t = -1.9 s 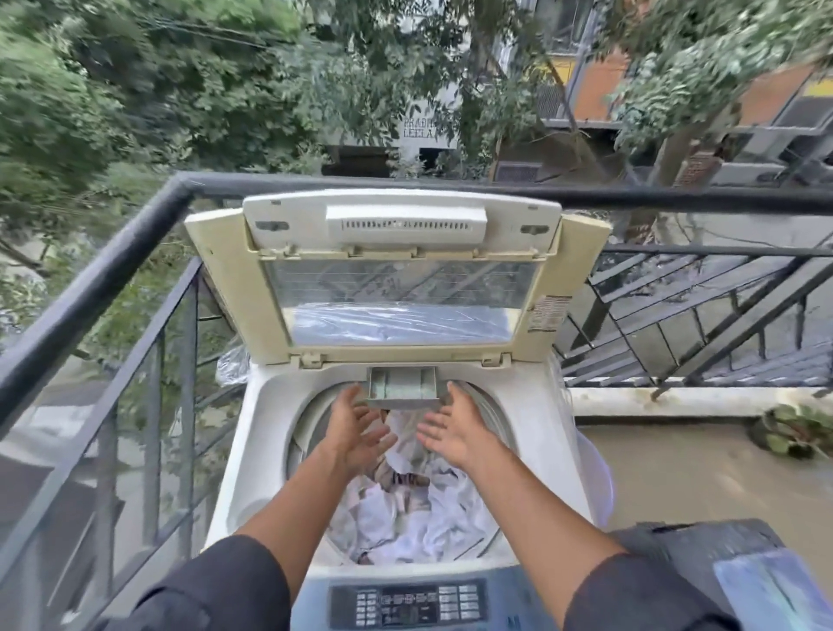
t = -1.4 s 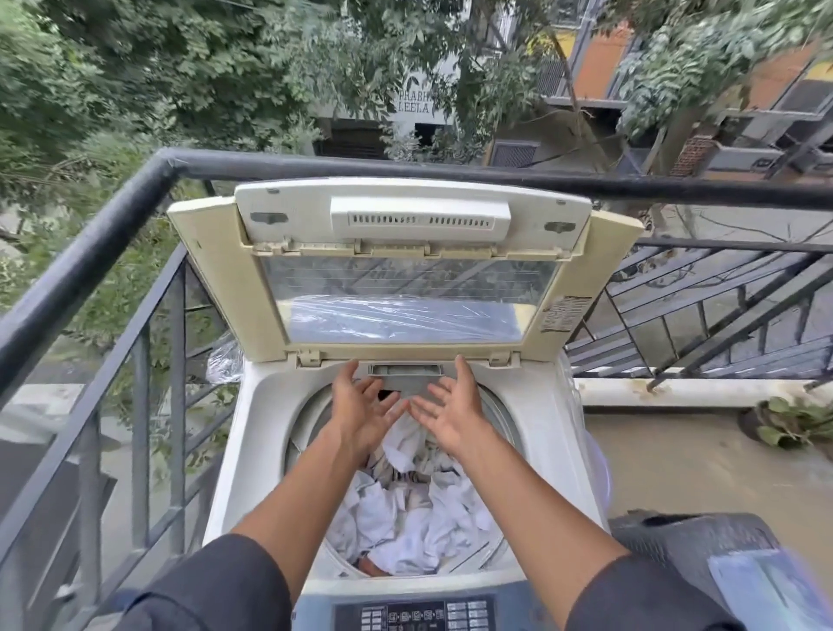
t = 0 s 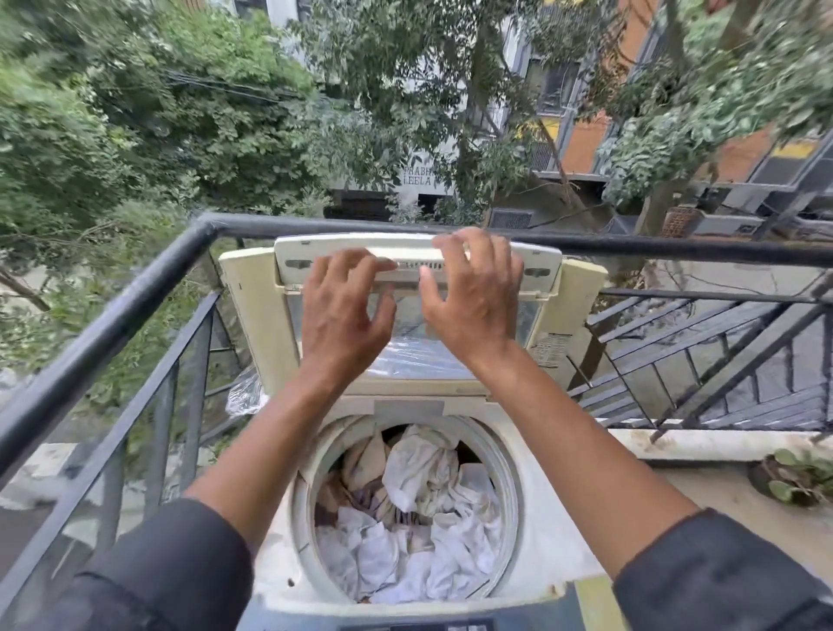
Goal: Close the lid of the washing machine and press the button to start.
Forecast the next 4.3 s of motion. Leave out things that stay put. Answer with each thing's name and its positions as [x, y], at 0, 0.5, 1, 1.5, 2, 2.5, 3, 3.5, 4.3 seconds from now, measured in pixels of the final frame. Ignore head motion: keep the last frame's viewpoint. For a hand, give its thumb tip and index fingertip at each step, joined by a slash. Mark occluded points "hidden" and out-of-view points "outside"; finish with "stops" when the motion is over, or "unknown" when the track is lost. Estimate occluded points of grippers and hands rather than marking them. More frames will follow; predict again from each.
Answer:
washing machine lid: [410, 316] [411, 322] [420, 372] [424, 472] [414, 491] [406, 492] stops
left hand: [387, 291]/[386, 268] [408, 262]/[390, 249] [412, 356]/[381, 345] [407, 568]/[393, 527] [387, 627]/[386, 597] outside/[386, 575] [440, 595]/[459, 596] [428, 577]/[470, 610] [427, 568]/[469, 608]
right hand: [430, 269]/[442, 250] [430, 266]/[448, 248] [445, 351]/[457, 340] [443, 559]/[427, 526] [464, 624]/[423, 577] outside/[426, 576] outside outside outside

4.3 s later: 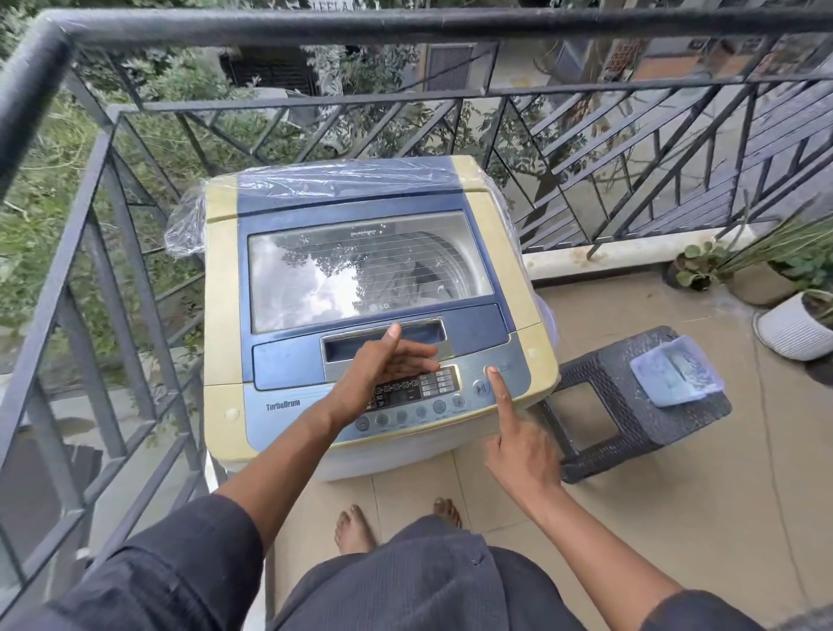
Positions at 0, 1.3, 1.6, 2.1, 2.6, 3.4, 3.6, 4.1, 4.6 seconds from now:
right hand: [502, 441]/[498, 369] [432, 453]/[412, 394] [424, 459]/[395, 401] [420, 472]/[385, 413] [418, 475]/[386, 413] [431, 461]/[399, 403] [443, 456]/[414, 396] [470, 448]/[464, 381] [493, 447]/[488, 379]

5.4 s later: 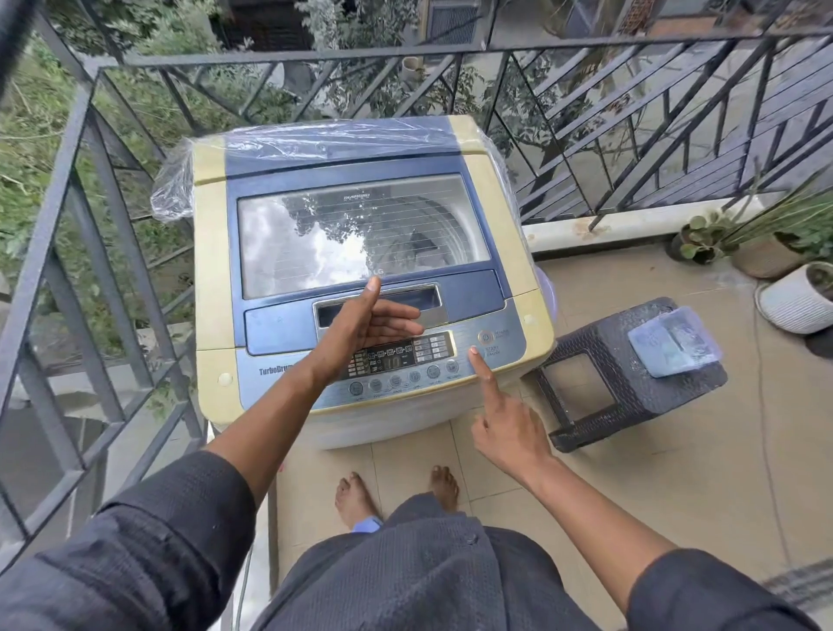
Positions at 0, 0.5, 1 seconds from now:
left hand: [375, 279]/[416, 317] [372, 281]/[413, 317] [357, 282]/[407, 312]
right hand: [485, 418]/[482, 347] [483, 383]/[473, 348] [453, 326]/[444, 320]

